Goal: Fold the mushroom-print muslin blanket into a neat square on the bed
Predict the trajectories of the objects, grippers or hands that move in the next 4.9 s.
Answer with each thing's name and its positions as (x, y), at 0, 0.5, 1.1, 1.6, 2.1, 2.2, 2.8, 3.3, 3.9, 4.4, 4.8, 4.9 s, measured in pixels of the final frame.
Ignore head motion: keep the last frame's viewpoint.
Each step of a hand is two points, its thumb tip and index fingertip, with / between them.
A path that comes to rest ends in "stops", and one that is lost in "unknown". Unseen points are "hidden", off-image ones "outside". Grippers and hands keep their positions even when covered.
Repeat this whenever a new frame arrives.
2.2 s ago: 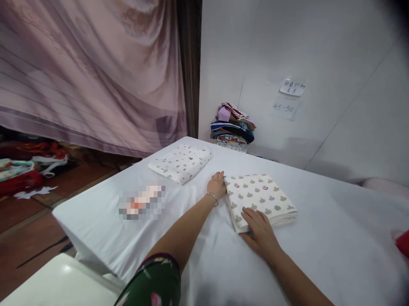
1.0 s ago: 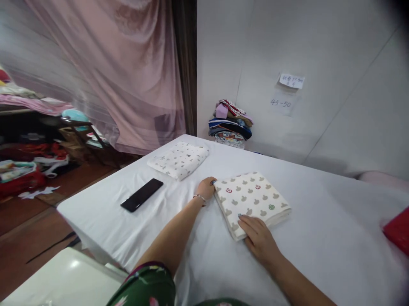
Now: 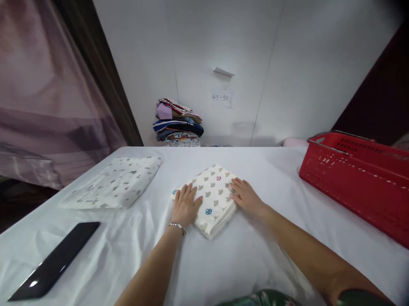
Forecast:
mushroom-print muslin blanket: (210, 198) (213, 197) (215, 193) stops
left hand: (200, 198)/(197, 189) (200, 198)/(197, 190) (222, 220)/(221, 213) (228, 208)/(226, 210) (227, 205)/(226, 210) (226, 204)/(225, 210) (226, 205)/(226, 206) (230, 208)/(228, 208) (226, 204)/(225, 210) stops
right hand: (233, 196)/(228, 187) (254, 185)/(251, 183) (253, 185)/(250, 188) (243, 191)/(248, 199) (242, 189)/(245, 196) (243, 189)/(244, 194) (239, 199)/(233, 198) (242, 199)/(235, 200) (239, 200)/(232, 200) (242, 197)/(236, 198) (240, 202)/(234, 204) (239, 202)/(234, 203)

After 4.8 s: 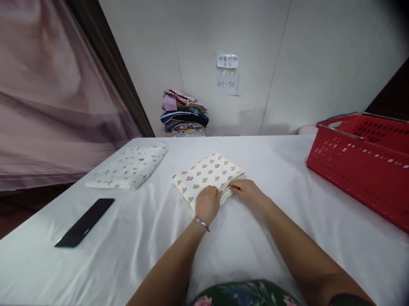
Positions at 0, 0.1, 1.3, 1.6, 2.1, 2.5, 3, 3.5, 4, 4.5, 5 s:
right hand: (232, 189)/(228, 190) (232, 188)/(227, 190) (237, 186)/(232, 188) (242, 185)/(240, 188) (237, 190)/(232, 189) (240, 184)/(235, 187) (238, 186)/(232, 188) (241, 185)/(235, 184) (240, 187)/(234, 187) (241, 186)/(236, 188) (242, 189)/(233, 185)

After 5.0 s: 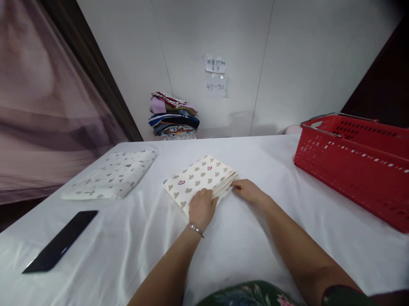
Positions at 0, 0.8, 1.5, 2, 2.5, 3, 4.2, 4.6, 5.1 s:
mushroom-print muslin blanket: (200, 182) (200, 183) (201, 182) (201, 182) (199, 183) (200, 184) (205, 190) (203, 191) (202, 193)
left hand: (215, 198)/(212, 196) (216, 198)/(213, 197) (216, 201)/(214, 197) (216, 201)/(216, 197) (217, 203)/(216, 199) (215, 204)/(217, 201) (167, 187)/(172, 180) stops
right hand: (235, 190)/(227, 187) (234, 179)/(233, 184) (236, 178)/(238, 182) (234, 175)/(237, 181) (225, 173)/(226, 163) (216, 182)/(219, 173) (204, 181)/(206, 172) (199, 173)/(202, 164) (202, 165)/(204, 159)

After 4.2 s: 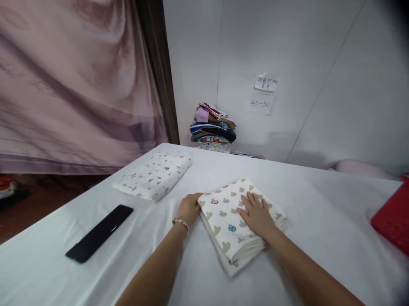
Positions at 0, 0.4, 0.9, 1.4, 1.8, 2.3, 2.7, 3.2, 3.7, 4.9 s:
mushroom-print muslin blanket: (239, 220) (236, 222) (234, 222) (239, 221) (238, 209) (235, 203) (234, 202) (235, 200) (234, 213) (231, 209)
left hand: (199, 203)/(204, 196) (200, 202)/(204, 196) (198, 204)/(202, 195) (208, 200)/(202, 194) (209, 201)/(205, 196) (207, 200)/(203, 197) (205, 199)/(202, 196) (207, 202)/(203, 197) (207, 217)/(201, 210) (270, 217)/(259, 209)
right hand: (239, 209)/(242, 197) (237, 198)/(239, 186) (239, 188)/(241, 181) (254, 200)/(257, 196) (250, 187)/(252, 176) (230, 215)/(227, 200) (241, 248)/(231, 222) (253, 243)/(238, 231) (262, 265)/(243, 249) (267, 209)/(269, 214)

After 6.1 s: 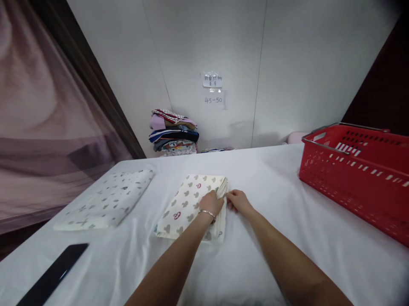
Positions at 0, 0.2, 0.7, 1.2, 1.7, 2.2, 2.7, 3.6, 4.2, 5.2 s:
mushroom-print muslin blanket: (195, 207) (195, 207) (195, 205) (195, 206) (201, 209) (199, 210) (195, 209) (196, 211) (197, 211) (203, 211)
left hand: (222, 198)/(216, 198) (221, 198)/(216, 198) (222, 200)/(219, 198) (220, 203)/(220, 204) (183, 195)/(178, 198) unknown
right hand: (228, 194)/(227, 197) (226, 192)/(227, 196) (227, 190)/(226, 191) (219, 193)/(216, 187) (220, 195)/(223, 183) (220, 195)/(222, 183) (203, 245)/(195, 227) (222, 240)/(205, 233) (222, 240)/(206, 233) (208, 192)/(211, 183)

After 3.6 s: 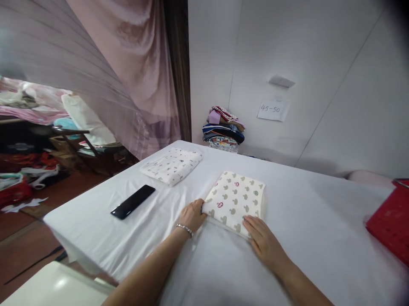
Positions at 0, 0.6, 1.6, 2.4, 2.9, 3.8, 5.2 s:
mushroom-print muslin blanket: (236, 201) (235, 201) (237, 205) (230, 194) (231, 192) stops
left hand: (202, 214)/(204, 206) (230, 191)/(224, 181) (235, 182)/(229, 175) (221, 181)/(214, 174) (223, 209)/(224, 198) (234, 218)/(239, 214) (233, 221)/(240, 214)
right hand: (255, 237)/(242, 223) (254, 238)/(242, 224) (247, 190)/(250, 184) (252, 199)/(260, 187) (256, 211)/(252, 207) (253, 217)/(247, 212) (248, 225)/(242, 224)

